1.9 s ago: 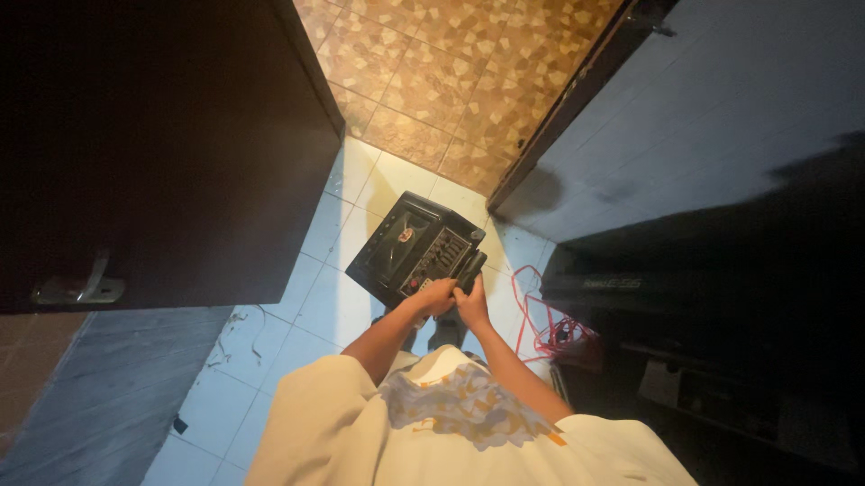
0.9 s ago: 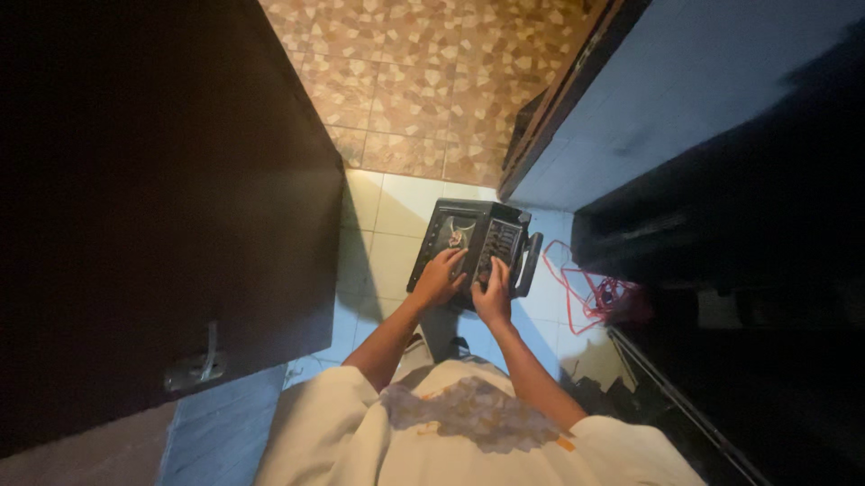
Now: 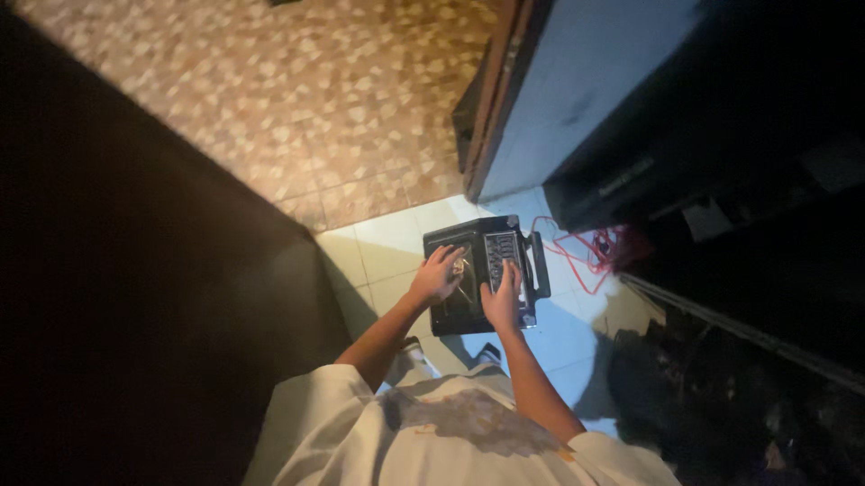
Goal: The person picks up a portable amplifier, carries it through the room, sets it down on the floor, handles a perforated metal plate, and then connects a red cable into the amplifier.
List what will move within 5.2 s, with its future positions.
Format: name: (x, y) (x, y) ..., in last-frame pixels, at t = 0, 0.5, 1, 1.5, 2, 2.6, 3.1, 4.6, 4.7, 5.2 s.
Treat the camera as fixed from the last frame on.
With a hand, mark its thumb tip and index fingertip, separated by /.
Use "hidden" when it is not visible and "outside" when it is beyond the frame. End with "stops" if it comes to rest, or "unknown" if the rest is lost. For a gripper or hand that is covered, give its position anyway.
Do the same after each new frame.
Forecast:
black portable amplifier: (481, 275) (479, 270) (486, 267) (487, 274) (487, 272) (510, 279) (540, 276) (587, 271) stops
left hand: (460, 278)/(460, 248) (492, 278)/(502, 252) (485, 262)/(505, 245) (475, 253)/(497, 228) (475, 253)/(496, 225) (492, 262)/(505, 231) (517, 263)/(519, 228) (560, 272)/(542, 244) (562, 276)/(543, 248) (564, 275)/(539, 253)
right hand: (484, 284)/(506, 258) (516, 289)/(547, 275) (518, 289)/(548, 294) (495, 301)/(528, 332) (498, 296)/(529, 321) (529, 300)/(562, 318) (564, 292)/(601, 297) (616, 264)/(649, 241) (618, 266)/(651, 240) (616, 265)/(645, 236)

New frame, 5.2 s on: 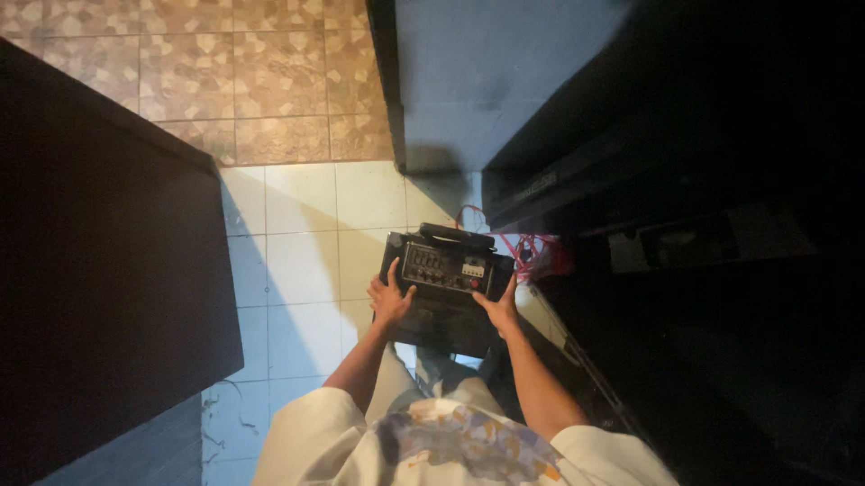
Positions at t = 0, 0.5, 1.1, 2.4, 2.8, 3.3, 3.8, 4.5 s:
black portable amplifier: (445, 288) (447, 273) (450, 243) (455, 198) (457, 193) (455, 175) (453, 175) (453, 164)
left hand: (418, 288)/(394, 258) (427, 277)/(384, 242) (431, 239)/(384, 204) (438, 193)/(394, 157) (437, 188)/(394, 152) (438, 168)/(394, 134) (437, 164)/(393, 128) (439, 168)/(417, 130)
right hand: (471, 292)/(517, 265) (475, 273)/(514, 236) (479, 233)/(518, 200) (483, 173)/(521, 159) (483, 169)/(523, 147) (481, 138)/(519, 114) (481, 141)/(512, 112) (476, 160)/(509, 127)

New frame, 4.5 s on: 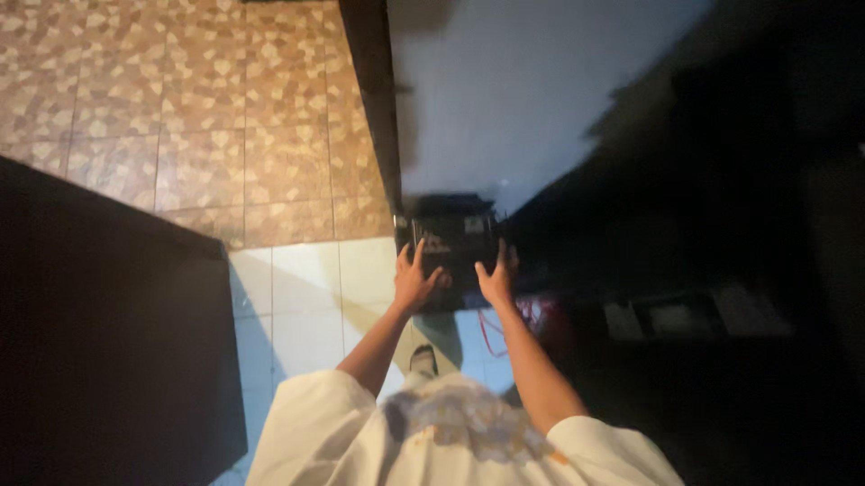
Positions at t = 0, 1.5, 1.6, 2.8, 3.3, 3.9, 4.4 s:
left hand: (441, 270)/(420, 238) (353, 471)/(326, 446) (325, 464)/(297, 439) (211, 382)/(181, 360) (229, 292)/(201, 270) (195, 228)/(175, 203) (152, 195)/(133, 169)
right hand: (474, 262)/(502, 234) (363, 468)/(365, 434) (336, 458)/(337, 424) (230, 363)/(225, 331) (249, 281)/(244, 249) (218, 221)/(214, 190) (173, 190)/(172, 161)

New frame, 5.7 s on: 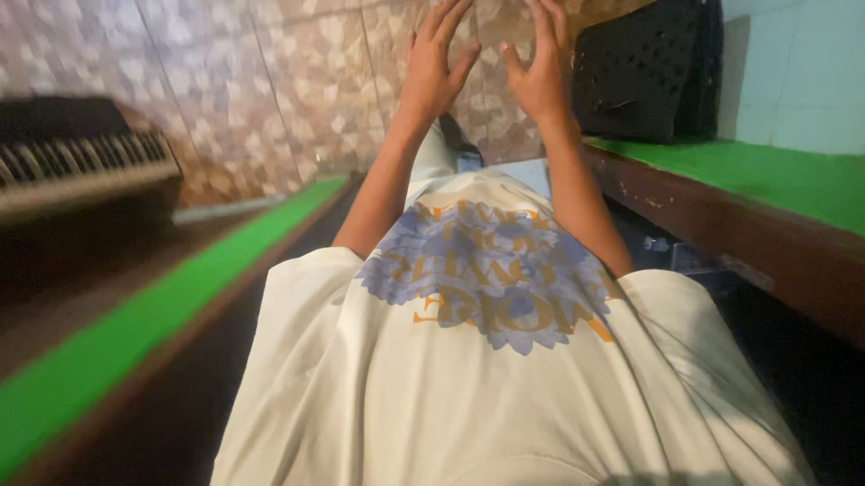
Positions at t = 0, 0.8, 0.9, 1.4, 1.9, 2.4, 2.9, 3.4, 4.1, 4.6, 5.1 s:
black perforated metal plate: (632, 74) (632, 74) (632, 74) (632, 74) (632, 74) (655, 89) (622, 94) (611, 96) (598, 108) (581, 111) (583, 112)
left hand: (478, 46)/outside (618, 18)/outside (645, 31)/outside (709, 105)/(757, 84) (752, 74)/(801, 60) (731, 64)/(771, 54) (685, 79)/(710, 73) (680, 81)/(713, 77) (663, 67)/(683, 71) (635, 61)/(638, 67) (648, 64)/(654, 72)
right hand: (505, 49)/outside (640, 38)/(693, 15) (662, 55)/(721, 39) (707, 121)/(756, 130) (734, 99)/(775, 113) (725, 97)/(751, 109) (686, 105)/(709, 114) (671, 100)/(693, 113) (643, 118)/(653, 122) (626, 121)/(632, 117) (625, 130)/(629, 122)

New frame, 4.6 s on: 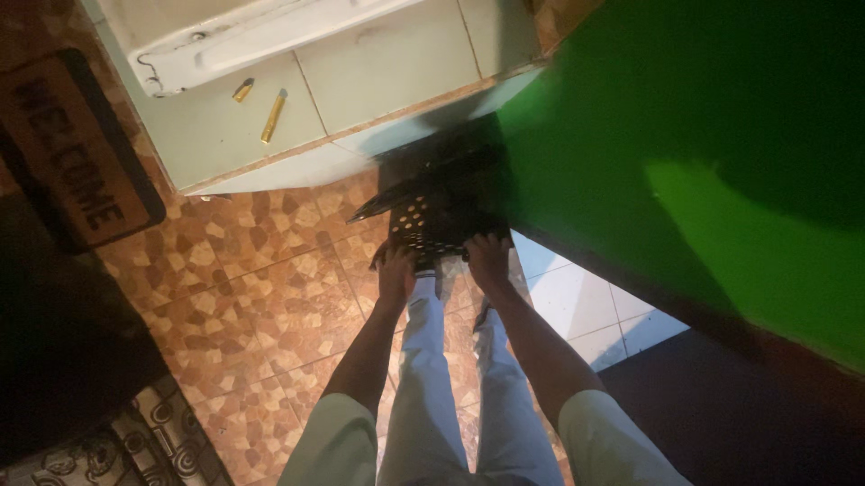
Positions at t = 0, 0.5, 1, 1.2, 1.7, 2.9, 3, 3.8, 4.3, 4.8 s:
black perforated metal plate: (443, 235) (448, 243) (476, 274) (495, 286) (548, 338) (634, 389) (646, 379) (711, 314) (797, 290) (841, 252)
left hand: (412, 262)/(415, 252) (422, 275)/(427, 264) (448, 318)/(455, 311) (483, 341)/(494, 333) (611, 470)/(624, 470) outside outside outside outside outside
right hand: (471, 253)/(466, 246) (487, 270)/(477, 264) (539, 327)/(527, 317) (565, 355)/(554, 346) (650, 478)/(648, 474) outside outside outside outside outside

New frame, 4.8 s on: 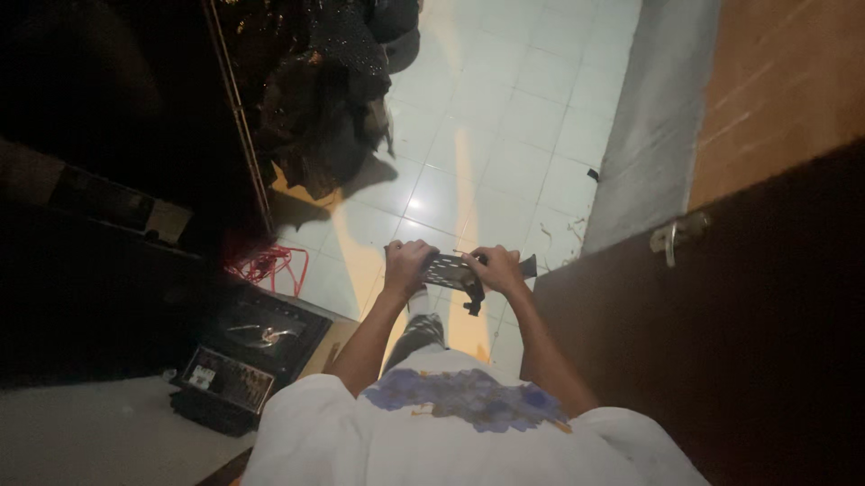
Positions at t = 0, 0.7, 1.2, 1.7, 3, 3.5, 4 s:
black perforated metal plate: (453, 270) (414, 178) (360, 154) (318, 161) (311, 223) (304, 234) (281, 252)
left hand: (432, 258)/(436, 253) (394, 180)/(394, 172) (342, 154)/(331, 150) (333, 160)/(311, 157) (323, 236)/(315, 238) (313, 246)/(312, 249) (299, 266)/(295, 270)
right hand: (464, 259)/(471, 261) (419, 171)/(432, 177) (369, 145)/(378, 151) (315, 147)/(318, 158) (295, 217)/(273, 210) (288, 222)/(280, 229) (268, 246)/(267, 252)

